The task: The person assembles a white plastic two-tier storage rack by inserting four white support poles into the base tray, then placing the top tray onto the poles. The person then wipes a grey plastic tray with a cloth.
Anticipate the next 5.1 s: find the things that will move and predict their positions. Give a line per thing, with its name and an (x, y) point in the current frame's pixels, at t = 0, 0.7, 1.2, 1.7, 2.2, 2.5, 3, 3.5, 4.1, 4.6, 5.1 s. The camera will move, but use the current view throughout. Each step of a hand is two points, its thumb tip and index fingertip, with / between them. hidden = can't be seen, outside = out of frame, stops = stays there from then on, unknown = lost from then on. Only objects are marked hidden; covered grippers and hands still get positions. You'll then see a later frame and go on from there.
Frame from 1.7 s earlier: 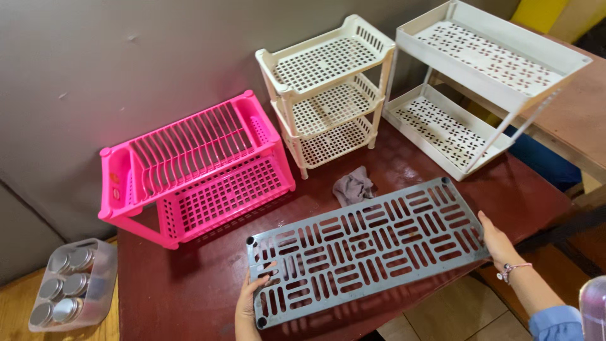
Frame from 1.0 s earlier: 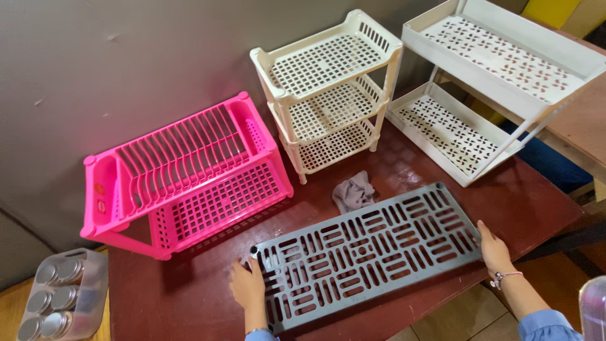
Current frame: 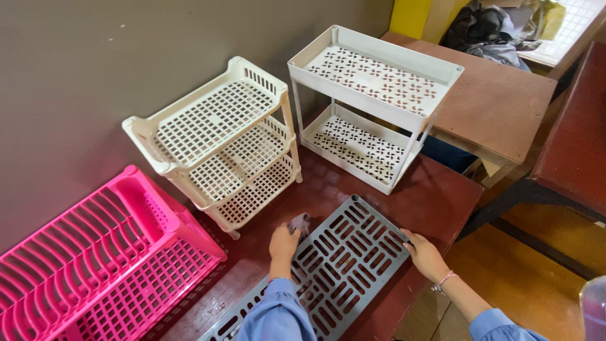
grey-purple cloth: (299, 225) (337, 273) (324, 284) (342, 266) (338, 272) (320, 283) (343, 252) (354, 248) (332, 275) (294, 313) (317, 261)
left hand: (301, 227)/(290, 223) (355, 294)/(341, 259) (276, 337)/(256, 323) (275, 335)/(258, 320) (275, 336)/(259, 321) (275, 336)/(260, 320) (275, 335)/(259, 319) (274, 333)/(259, 317) (275, 333)/(260, 316) (275, 331)/(262, 311) (283, 335)/(269, 315)
right hand: (404, 244)/(402, 228) (346, 296)/(343, 263) (334, 300)/(333, 286) (353, 275)/(342, 256) (348, 280)/(331, 274) (329, 295)/(335, 300) (352, 266)/(345, 255) (365, 266)/(356, 247) (349, 275)/(329, 269) outside/(287, 324) (328, 276)/(318, 246)

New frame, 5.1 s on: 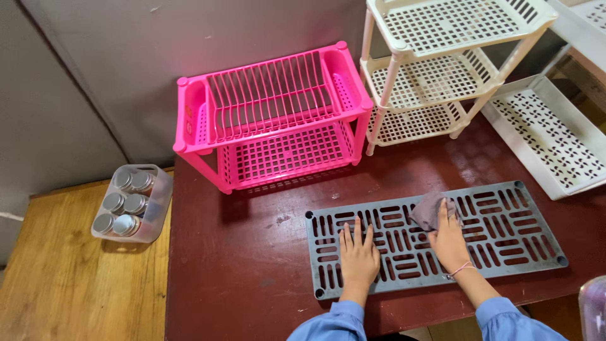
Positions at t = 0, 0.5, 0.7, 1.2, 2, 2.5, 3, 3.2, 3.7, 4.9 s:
grey-purple cloth: (433, 212) (390, 235) (399, 246) (390, 242) (369, 241) (348, 234) (374, 241) (344, 228) (350, 235) (356, 244)
left hand: (373, 245)/(369, 224) (379, 248)/(375, 223) (408, 257)/(401, 226) (396, 254)/(396, 244) (377, 245)/(379, 238) (359, 230)/(352, 231) (384, 241)/(379, 232) (350, 228)/(348, 220) (366, 251)/(364, 224) (354, 254)/(367, 241)
right hand: (435, 231)/(446, 200) (393, 253)/(379, 233) (405, 259)/(401, 220) (433, 266)/(440, 233) stops

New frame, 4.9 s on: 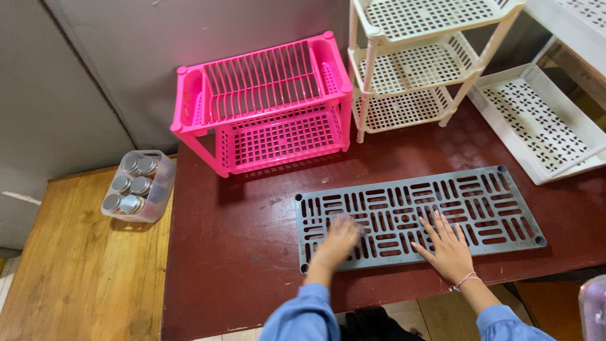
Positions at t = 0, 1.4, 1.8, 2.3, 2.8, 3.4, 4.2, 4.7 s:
grey-purple cloth: (345, 228) (387, 225) (360, 210) (385, 222) (340, 203) (395, 221) (350, 195) (357, 171)
left hand: (343, 238)/(356, 226) (396, 234)/(399, 220) (350, 225)/(372, 211) (392, 240)/(400, 219) (331, 217)/(345, 203) (394, 236)/(404, 220) (358, 204)/(359, 188) (377, 198)/(361, 176)

